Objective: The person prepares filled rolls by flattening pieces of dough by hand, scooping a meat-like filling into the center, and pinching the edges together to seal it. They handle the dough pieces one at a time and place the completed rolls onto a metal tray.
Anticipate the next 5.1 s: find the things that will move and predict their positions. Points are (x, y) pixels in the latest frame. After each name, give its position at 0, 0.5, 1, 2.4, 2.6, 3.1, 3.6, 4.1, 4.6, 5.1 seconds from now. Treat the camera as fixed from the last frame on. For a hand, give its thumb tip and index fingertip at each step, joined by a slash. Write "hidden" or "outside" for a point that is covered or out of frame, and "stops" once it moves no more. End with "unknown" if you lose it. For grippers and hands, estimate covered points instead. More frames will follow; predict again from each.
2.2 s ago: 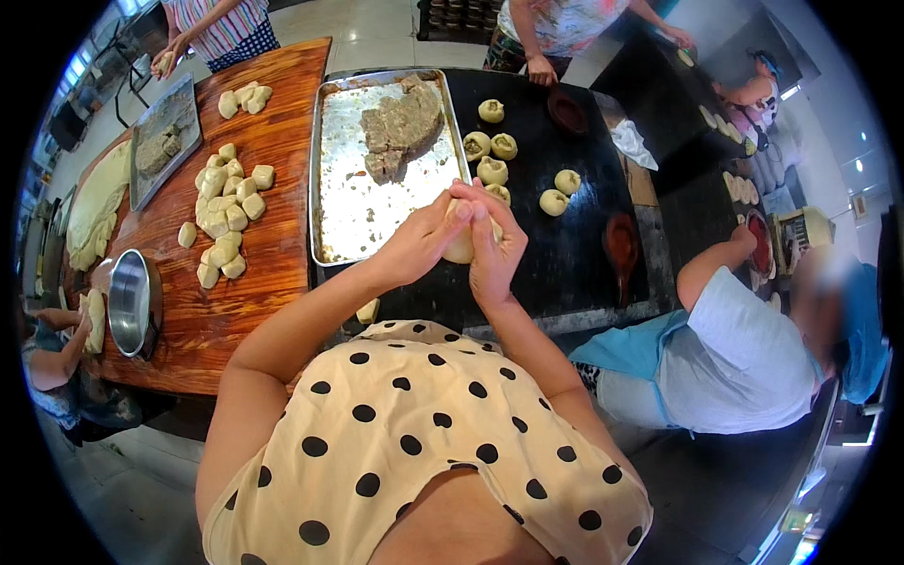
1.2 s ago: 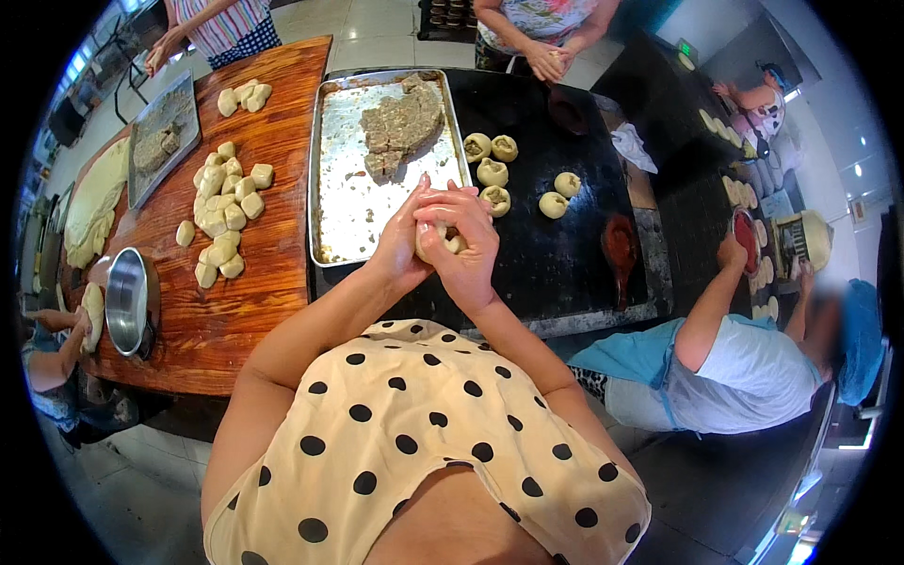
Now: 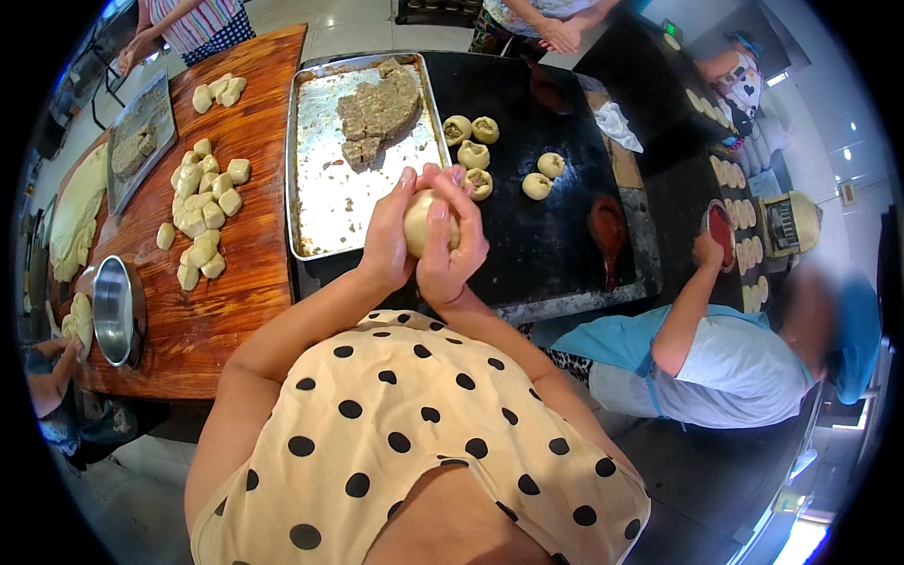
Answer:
filled dough ball: (425, 223) (421, 239) (409, 238) (484, 229) (494, 246) (479, 246) (550, 153) (550, 163) stops
piece of dough: (350, 301) (350, 301) (350, 301) (350, 301) (350, 301) (350, 301) (350, 300) (449, 289) (434, 298) (436, 305)
left hand: (403, 165)/(454, 170) (402, 157)/(448, 186) (390, 183)/(430, 212) (481, 198)/(498, 203) (478, 206)/(494, 210) (482, 207)/(494, 210) (345, 295)/(330, 277) (446, 296)/(439, 286) (429, 309)/(431, 303) (428, 307)/(435, 301)
right hand: (440, 209)/(445, 180) (409, 228)/(407, 195) (397, 230)/(404, 191) (486, 208)/(494, 197) (501, 210)/(496, 201) (506, 210)/(493, 206) (549, 144)/(553, 140) (480, 274)/(476, 268) (445, 266)/(459, 253) (441, 255)/(467, 241)

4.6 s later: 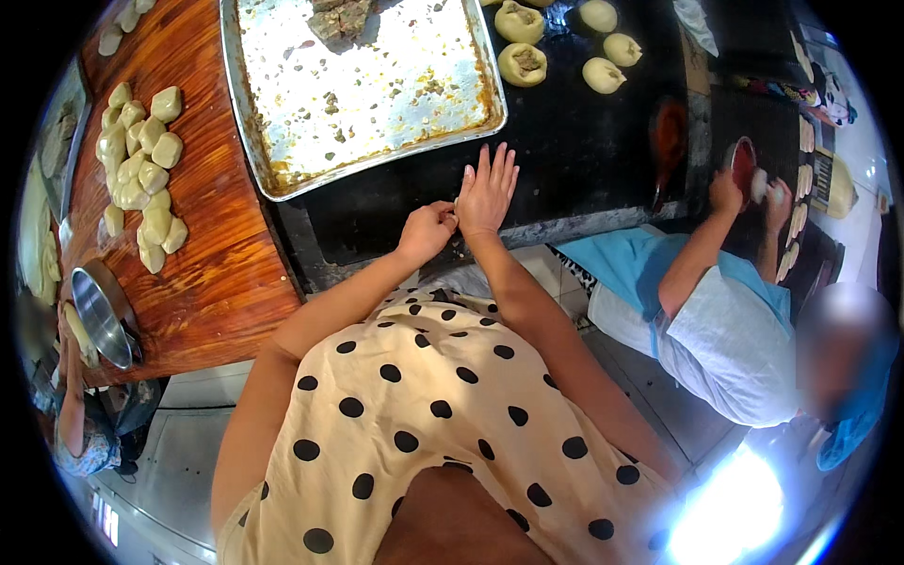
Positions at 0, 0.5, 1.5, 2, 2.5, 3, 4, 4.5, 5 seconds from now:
piece of dough: (458, 208) (457, 216) (466, 197) (468, 198) (469, 199) (375, 218) (271, 162) (296, 109) (387, 91)
chunk of brown filling: hidden hidden hidden hidden hidden (340, 18) (333, 44) (299, 119) (391, 91)
left hand: (450, 217)/(452, 206) (448, 215)/(456, 204) (457, 245)/(460, 201) (448, 246)/(451, 194) (439, 220)/(443, 204) (340, 164)/(403, 168) (276, 153)/(297, 142) (323, 103)/(344, 93) (371, 71)/(397, 57)
right hand: (471, 167)/(488, 147) (465, 151)/(501, 132) (491, 162)/(527, 147) (496, 147)/(531, 132) (487, 200)/(502, 190) (416, 140)/(418, 117) (344, 68)/(371, 37) (353, 148)/(345, 97) (470, 65)/(423, 47)

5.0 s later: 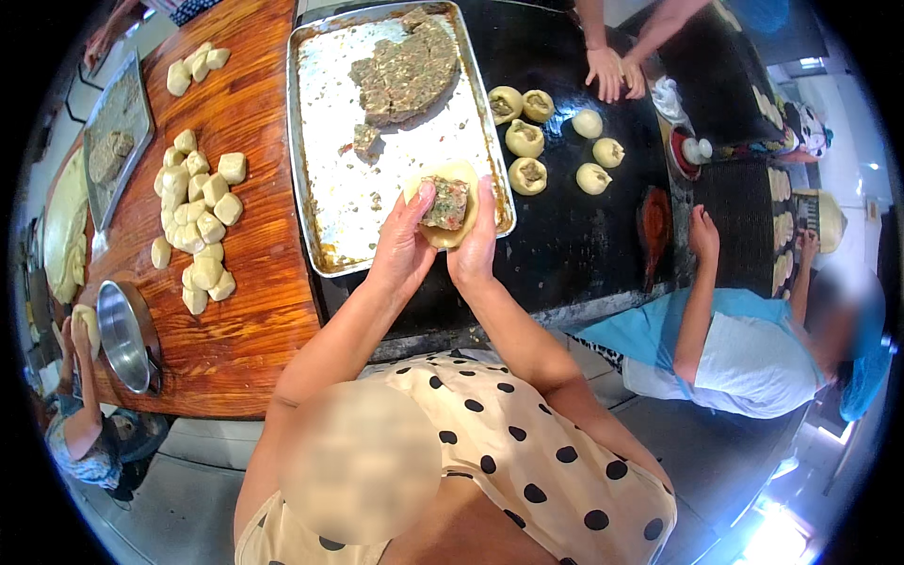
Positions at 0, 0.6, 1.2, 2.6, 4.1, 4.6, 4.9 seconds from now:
piece of dough: (442, 203) (480, 211) (420, 218) (439, 214) (443, 265) (467, 255) (468, 257)
chunk of brown filling: (445, 203) (496, 226) (448, 227) (462, 237) (454, 308) (480, 296) (489, 296)
left hand: (423, 184)/(438, 174) (456, 185)/(470, 171) (411, 172)/(425, 170) (406, 154)/(452, 175) (426, 209)/(454, 214) (423, 186)/(464, 194) (441, 226)/(469, 224)
right hand: (490, 183)/(455, 166) (517, 188)/(488, 164) (450, 167)/(431, 160) (479, 172)/(444, 174) (479, 230)/(457, 193) (515, 227)/(476, 217) (473, 246)/(469, 218)

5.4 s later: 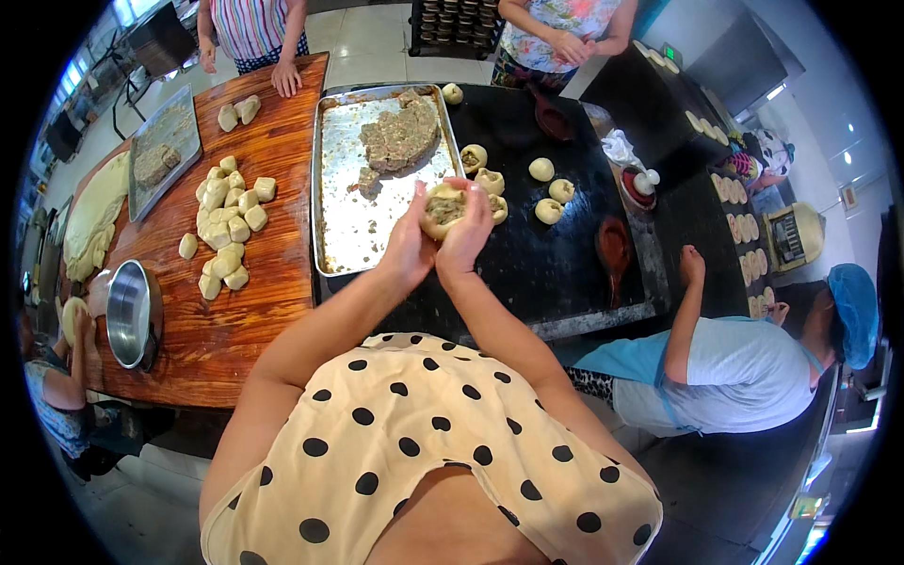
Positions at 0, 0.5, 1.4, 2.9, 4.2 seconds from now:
left hand: (415, 180)/(446, 187) (447, 178)/(468, 187) (455, 201)/(462, 192) (436, 201)/(452, 197) (434, 185)/(457, 198)
right hand: (478, 186)/(454, 183) (469, 193)/(464, 169) (426, 240)/(479, 180) (409, 247)/(446, 176) (445, 201)/(461, 163)

